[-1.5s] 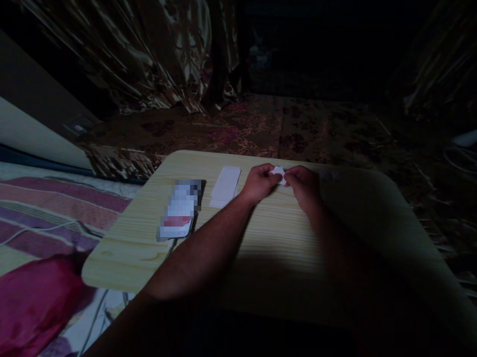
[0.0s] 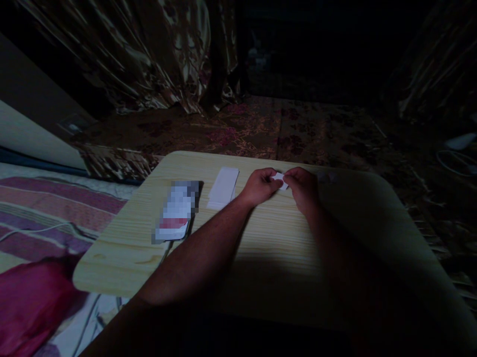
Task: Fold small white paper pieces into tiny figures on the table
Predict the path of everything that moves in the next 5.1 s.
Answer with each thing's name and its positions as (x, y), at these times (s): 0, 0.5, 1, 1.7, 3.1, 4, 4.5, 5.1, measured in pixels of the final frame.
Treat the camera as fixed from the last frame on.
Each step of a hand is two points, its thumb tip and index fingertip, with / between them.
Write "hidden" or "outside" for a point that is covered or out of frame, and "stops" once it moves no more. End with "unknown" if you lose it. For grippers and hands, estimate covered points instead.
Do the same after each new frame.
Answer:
left hand: (284, 183)/(281, 184) (282, 180)/(279, 170) (283, 179)/(283, 171) (281, 180)/(281, 174) stops

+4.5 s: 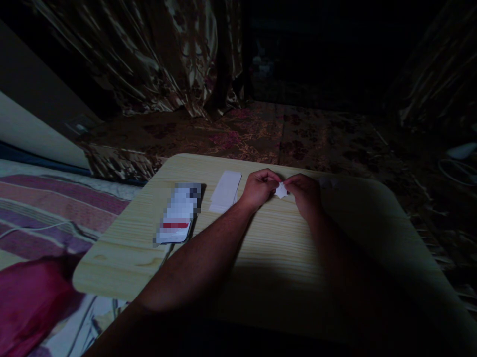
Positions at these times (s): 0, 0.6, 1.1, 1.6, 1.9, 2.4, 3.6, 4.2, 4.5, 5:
small white folded paper star: (281, 189) (284, 183) (283, 182) (284, 182) (284, 182) (283, 182) (283, 183) (280, 179) stops

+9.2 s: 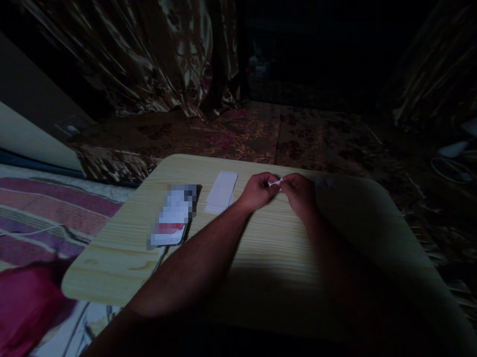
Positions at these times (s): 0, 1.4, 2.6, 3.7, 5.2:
left hand: (282, 186)/(278, 187) (280, 185)/(277, 186) (280, 182)/(275, 184) (280, 181)/(275, 184) (276, 177)/(275, 174)
right hand: (281, 181)/(281, 182) (282, 183)/(281, 184) (282, 184)/(281, 184) (281, 186)/(281, 186) (279, 186)/(279, 168)

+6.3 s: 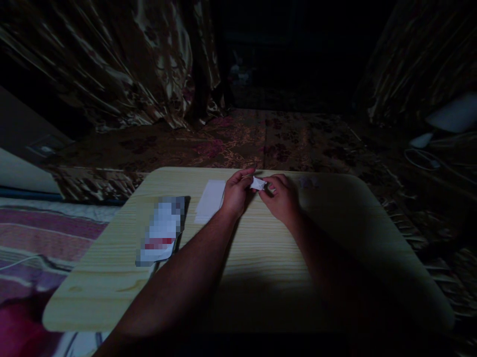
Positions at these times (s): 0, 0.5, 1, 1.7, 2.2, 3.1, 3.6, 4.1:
small white folded paper star: (258, 183) (273, 173) (305, 167) (332, 179) stops
left hand: (254, 179)/(254, 170) (258, 186)/(261, 175) (270, 196)/(272, 187) stops
right hand: (263, 191)/(261, 182) (276, 182)/(278, 174) (306, 176)/(310, 172) (332, 184)/(336, 184) stops

